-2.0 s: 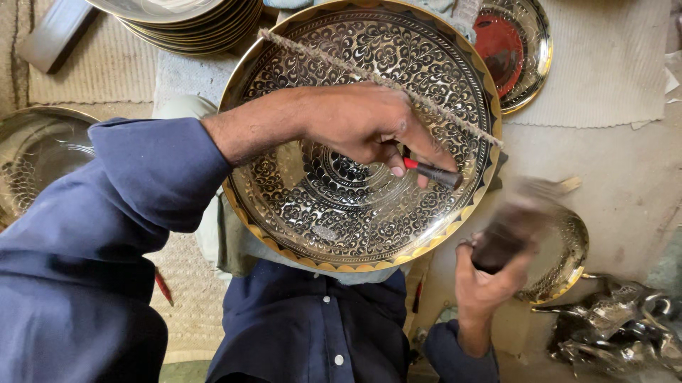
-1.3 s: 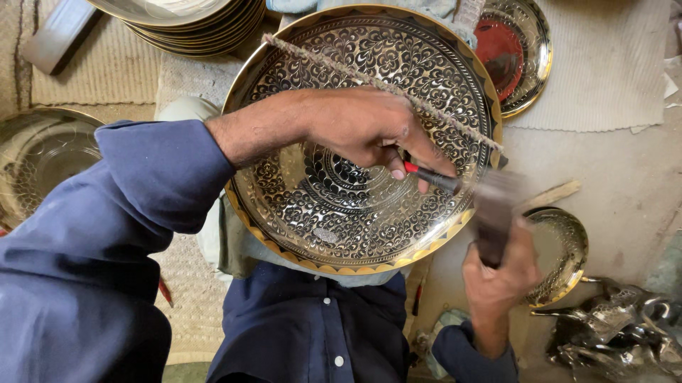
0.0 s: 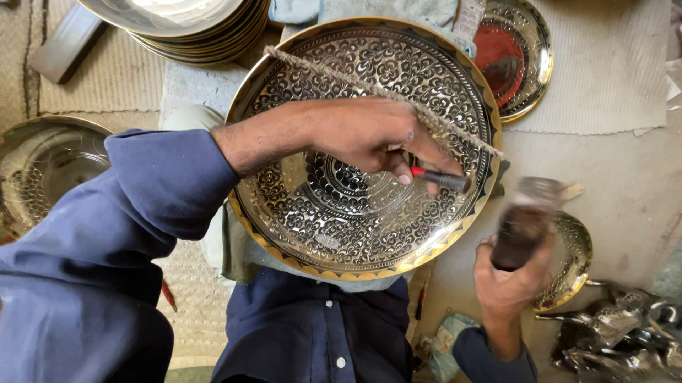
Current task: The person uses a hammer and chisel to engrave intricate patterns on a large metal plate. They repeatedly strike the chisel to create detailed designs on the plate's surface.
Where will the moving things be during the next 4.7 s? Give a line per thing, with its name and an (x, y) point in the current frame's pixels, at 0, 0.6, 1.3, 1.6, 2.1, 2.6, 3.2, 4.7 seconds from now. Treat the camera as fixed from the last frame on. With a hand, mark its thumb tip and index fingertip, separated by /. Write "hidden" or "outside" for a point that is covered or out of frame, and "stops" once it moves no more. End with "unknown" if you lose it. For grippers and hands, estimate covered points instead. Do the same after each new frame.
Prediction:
small chisel with red band: (439, 178) (438, 184) (425, 150) (425, 151) (425, 154) (423, 154) (423, 157) (220, 79)
dark wooden mallet: (524, 226) (498, 218) (520, 209) (566, 218) (505, 181) (565, 169) (505, 186) (423, 274)
left hand: (400, 174)/(467, 178) (397, 176)/(463, 182) (405, 164)/(450, 136) (404, 166)/(448, 139) (402, 169)/(449, 138) (399, 168)/(444, 140) (401, 164)/(445, 147) (240, 92)/(221, 101)
right hand: (492, 243)/(544, 217) (482, 245)/(534, 229) (504, 225)/(556, 215) (499, 225)/(559, 211) (489, 216)/(538, 175) (499, 214)/(540, 169) (511, 214)/(555, 170) (420, 275)/(433, 258)

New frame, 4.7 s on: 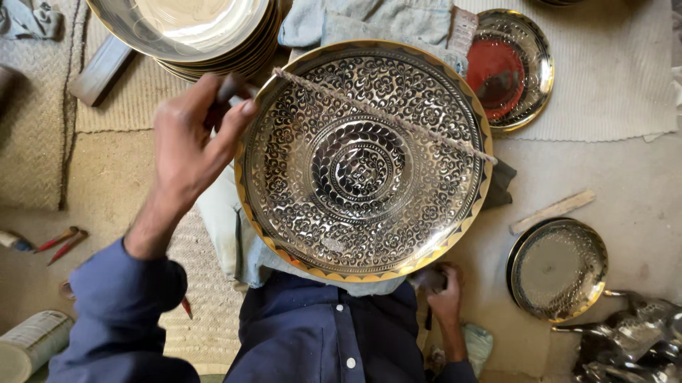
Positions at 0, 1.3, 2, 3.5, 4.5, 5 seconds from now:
large engraved brass plate: (363, 162) (371, 151) (364, 158) (360, 148) stops
small chisel with red band: (230, 91) (246, 136) (237, 109) (220, 114) (398, 154) (406, 165)
dark wooden mallet: (428, 280) (430, 289) (430, 289) (430, 289) (560, 210) (548, 123)
left hand: (249, 103)/(231, 111) (254, 138)/(234, 160) (255, 112)/(230, 132) (221, 119)/(226, 107) (412, 174)/(396, 141) (406, 180)/(403, 149)
right hand: (426, 280)/(439, 264) (508, 164)/(510, 124) (493, 141)/(500, 118) (503, 151)/(517, 120) (548, 256)/(547, 230) (539, 207)/(604, 135)

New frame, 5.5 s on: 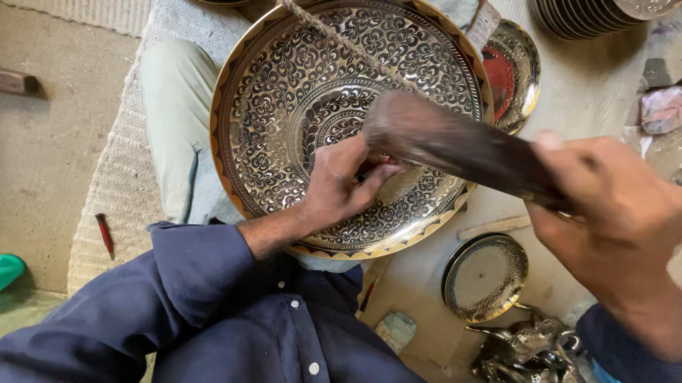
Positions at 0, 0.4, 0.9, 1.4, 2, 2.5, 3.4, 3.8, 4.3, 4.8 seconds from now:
small chisel with red band: (390, 160) (400, 147) (392, 158) (400, 143) (398, 144) (388, 151) (402, 150) (394, 158) (406, 150) (395, 159)
dark wooden mallet: (474, 151) (495, 117) (462, 140) (513, 106) (506, 109) (453, 132) (473, 136) (457, 143) (510, 127) (461, 150)
right hand: (529, 180)/(540, 134) (540, 184)/(514, 124) (537, 179)/(530, 113) (529, 179)/(521, 108) (528, 168)/(521, 112) (539, 183)/(529, 124) (529, 188)/(514, 128) (512, 190)/(517, 125) (509, 190)/(547, 125) (519, 190)/(532, 128)

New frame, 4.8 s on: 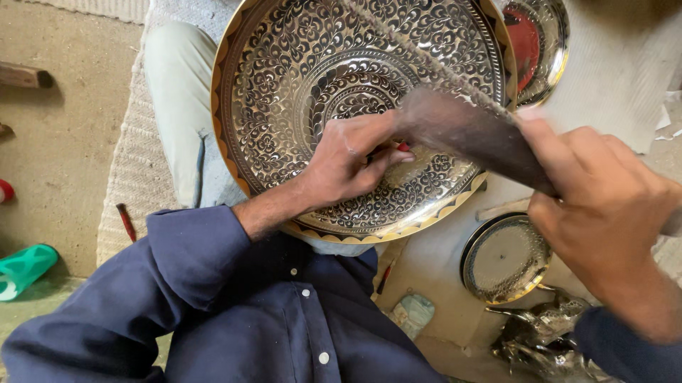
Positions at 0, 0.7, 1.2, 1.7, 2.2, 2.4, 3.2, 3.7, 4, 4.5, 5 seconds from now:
small chisel with red band: (405, 146) (408, 138) (414, 140) (409, 147) (416, 142) (417, 142) (410, 138) (412, 126) (417, 141) (420, 144) (419, 148)
dark wooden mallet: (480, 138) (486, 125) (627, 151) (484, 141) (538, 119) (537, 118) (609, 110) (499, 119) (617, 171) (546, 130) (495, 144)
left hand: (401, 155)/(419, 120) (408, 148)/(417, 103) (404, 160)/(422, 122) (405, 162)/(424, 123) (402, 160)/(424, 122) (401, 160)/(423, 124) (408, 155)/(426, 122) (407, 158)/(422, 113) (399, 160)/(429, 121) (392, 153)/(432, 123) (402, 163)/(434, 128)
right hand: (542, 175)/(560, 107) (545, 178)/(535, 105) (541, 174)/(576, 153) (526, 174)/(560, 114) (528, 178)/(540, 124) (526, 183)/(534, 121) (540, 176)/(584, 135) (535, 169)/(551, 117) (556, 178)/(605, 143) (519, 181)/(543, 138) (517, 188)/(564, 133)

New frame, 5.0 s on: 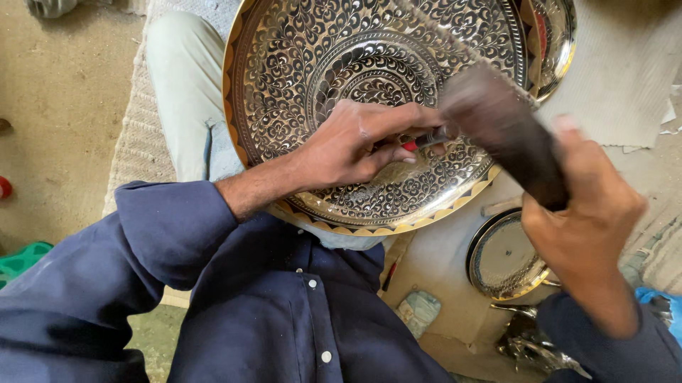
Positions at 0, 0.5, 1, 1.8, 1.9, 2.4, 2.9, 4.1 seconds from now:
small chisel with red band: (428, 139) (431, 141) (430, 131) (434, 132) (436, 144) (442, 147) (438, 152) (435, 154)
dark wooden mallet: (507, 136) (592, 115) (639, 143) (520, 219) (515, 205) (615, 263) (511, 174) (520, 177)
left hand: (410, 157)/(445, 118) (414, 160)/(447, 120) (414, 152)/(440, 111) (412, 159)/(451, 111) (415, 163)/(460, 121) (410, 159)/(459, 126) (406, 162)/(447, 133) (414, 169)/(449, 138)
right hand: (531, 182)/(584, 123) (540, 175)/(570, 130) (549, 171)/(622, 132) (442, 209)/(506, 210) (436, 213)/(492, 202) (556, 245)/outside (521, 206)/(570, 172) (534, 208)/(598, 161)

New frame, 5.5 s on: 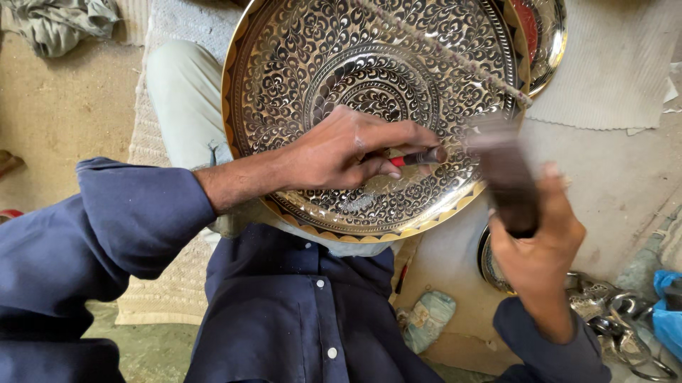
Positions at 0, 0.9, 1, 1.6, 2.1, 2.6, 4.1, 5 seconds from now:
dark wooden mallet: (504, 178) (547, 170) (507, 172) (501, 173) (486, 164) (498, 213) (514, 183) (573, 176)
left hand: (393, 166)/(437, 137) (393, 165)/(438, 141) (395, 166)/(441, 141) (401, 165)/(444, 137) (397, 163)/(440, 130) (400, 178)/(441, 147) (397, 181)/(435, 149) (400, 175)/(443, 141)
right hand: (498, 205)/(540, 164) (503, 205)/(566, 159) (507, 210)/(550, 161) (511, 210)/(543, 170) (500, 197)/(534, 172) (433, 222)/(497, 220) (490, 212)/(532, 177) (491, 210)/(558, 174)

